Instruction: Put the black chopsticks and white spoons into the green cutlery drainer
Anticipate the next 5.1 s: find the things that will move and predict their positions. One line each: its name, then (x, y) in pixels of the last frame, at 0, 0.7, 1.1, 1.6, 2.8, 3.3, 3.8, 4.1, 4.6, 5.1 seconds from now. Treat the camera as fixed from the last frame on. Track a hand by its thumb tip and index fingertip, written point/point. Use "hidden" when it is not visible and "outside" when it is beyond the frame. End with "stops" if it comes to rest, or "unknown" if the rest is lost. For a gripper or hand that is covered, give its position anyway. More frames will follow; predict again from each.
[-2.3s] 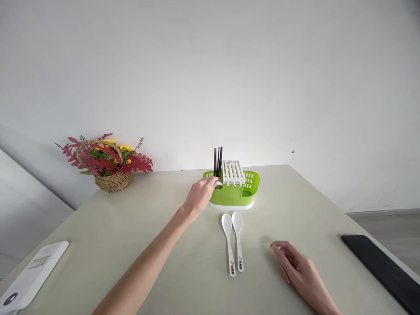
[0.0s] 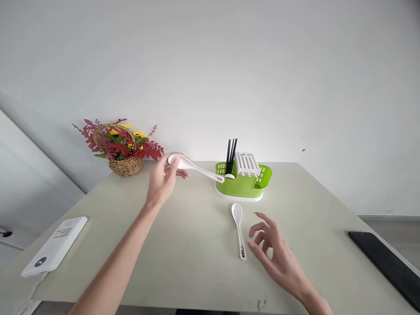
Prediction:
green cutlery drainer: (243, 182) (243, 182) (243, 182) (243, 182) (243, 182) (243, 182) (243, 182) (242, 182) (266, 175) (275, 174)
white spoon: (195, 167) (229, 164) (225, 169) stops
white spoon: (239, 229) (239, 229) (239, 229) (240, 235) (213, 165) (256, 162) stops
left hand: (183, 159)/(184, 158) (216, 168)/(224, 167) (209, 180)/(211, 169) (245, 217)/(239, 218) (210, 163)/(214, 162) (201, 175)/(201, 170) (195, 196)/(196, 199) (195, 198)/(197, 201) stops
right hand: (251, 243)/(255, 216) (276, 232)/(274, 222) (276, 232)/(273, 224) (275, 234)/(272, 227) (274, 233)/(271, 230) (275, 233)/(271, 230) (267, 224)/(269, 212) (248, 196)/(256, 182) (273, 188)/(281, 179) (265, 206)/(277, 192)

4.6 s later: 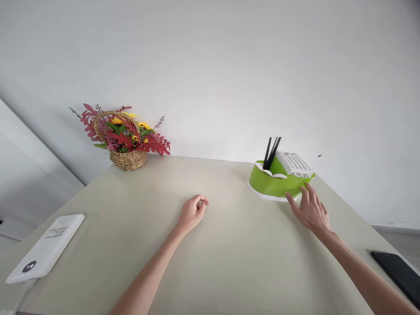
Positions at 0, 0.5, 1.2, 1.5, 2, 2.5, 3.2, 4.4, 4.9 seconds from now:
green cutlery drainer: (280, 179) (290, 179) stops
left hand: (205, 204)/(208, 206) (204, 203)/(207, 206) (204, 201)/(206, 204) (204, 203)/(206, 206) (203, 202)/(204, 204) (203, 205)/(206, 207) (214, 220)/(219, 222) (220, 222)/(223, 225) (219, 222)/(223, 227)
right hand: (289, 195)/(297, 184) (280, 214)/(293, 199) (251, 226)/(255, 205) (251, 225)/(255, 207) (251, 223)/(255, 206) (251, 223)/(255, 207) (251, 223)/(253, 208) (255, 221)/(254, 207) (255, 221)/(254, 208)

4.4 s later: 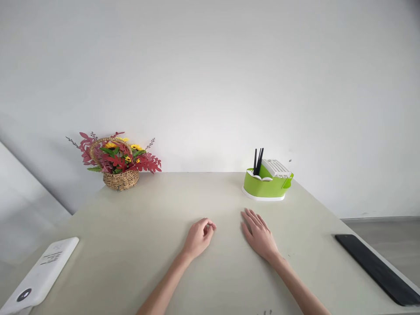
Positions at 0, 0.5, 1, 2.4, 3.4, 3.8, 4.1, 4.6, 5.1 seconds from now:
green cutlery drainer: (268, 184) (268, 184) (268, 184) (268, 184) (227, 211) (226, 218) stops
left hand: (212, 228)/(216, 231) (212, 228)/(215, 233) (211, 242)/(216, 248) (211, 237)/(214, 244) (210, 253)/(218, 255) (208, 269)/(216, 269) (208, 266)/(214, 269) (207, 264)/(212, 266) (180, 192)/(180, 194)
right hand: (244, 224)/(242, 213) (244, 225)/(242, 214) (243, 232)/(239, 218) (279, 204)/(283, 187) (245, 242)/(244, 218) (253, 259)/(252, 231) (261, 256)/(266, 231) (260, 255)/(264, 234) (259, 258)/(262, 236)

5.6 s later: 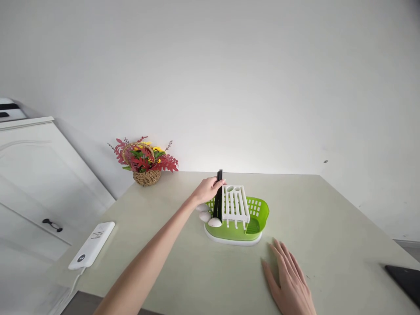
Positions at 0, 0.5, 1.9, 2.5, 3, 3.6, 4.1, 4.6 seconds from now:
bunch of black chopsticks: (219, 194) (190, 180) (152, 235) (146, 228) stops
white spoon: (215, 222) (215, 222) (215, 222) (215, 222) (215, 222) (212, 209) (168, 179) (177, 229)
white spoon: (205, 216) (205, 216) (205, 216) (205, 216) (205, 216) (185, 199) (171, 186) (171, 238)
white spoon: (202, 207) (202, 207) (202, 207) (202, 207) hidden hidden (170, 192) (162, 243)
left hand: (227, 180)/(225, 187) (171, 167)/(172, 168) (169, 211)/(172, 207) (188, 204)/(194, 195) (224, 229)/(219, 224) (218, 214)/(216, 211) (155, 166)/(160, 182) (182, 211)/(171, 222)

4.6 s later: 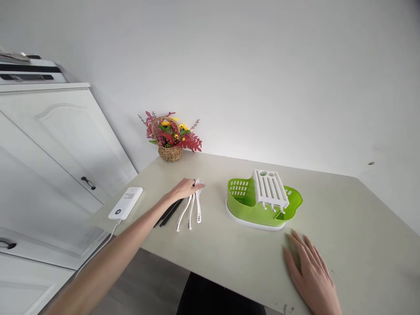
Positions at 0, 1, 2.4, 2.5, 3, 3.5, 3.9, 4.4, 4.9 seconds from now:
green cutlery drainer: (262, 203) (262, 203) (221, 168) (213, 167) (202, 165) stops
left hand: (204, 185)/(193, 193) (204, 190)/(199, 194) (224, 156)/(228, 149) (215, 153)/(218, 147) (205, 158)/(207, 150) (227, 238)/(233, 243) (225, 237)/(231, 241) (227, 237)/(232, 242) (230, 233)/(234, 237)
right hand: (288, 253)/(288, 235) (287, 253)/(288, 236) (287, 252)/(287, 234) (287, 252)/(286, 234) (284, 253)/(285, 234) (278, 253)/(281, 232) (276, 251)/(280, 230) (277, 250)/(282, 229) (278, 248)/(282, 229)

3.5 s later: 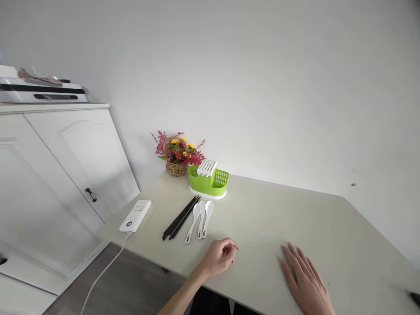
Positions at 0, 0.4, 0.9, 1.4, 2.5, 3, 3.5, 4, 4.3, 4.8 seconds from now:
bunch of black chopsticks: (182, 218) (182, 218) (182, 218) (182, 218) (182, 218) (182, 218) (182, 218) (183, 216) (184, 213) (208, 218)
left hand: (236, 249)/(241, 254) (235, 248)/(240, 252) (236, 248)/(241, 253) (239, 244)/(242, 249) (241, 246)/(243, 247) (241, 247)/(243, 248) (215, 241)/(218, 239) (181, 225)/(175, 224) (179, 225)/(174, 224) unknown
right hand: (283, 267)/(284, 246) (281, 265)/(283, 244) (282, 263)/(284, 243) (283, 261)/(285, 242) (286, 260)/(285, 244) (289, 262)/(287, 246) (291, 264)/(287, 250) stops

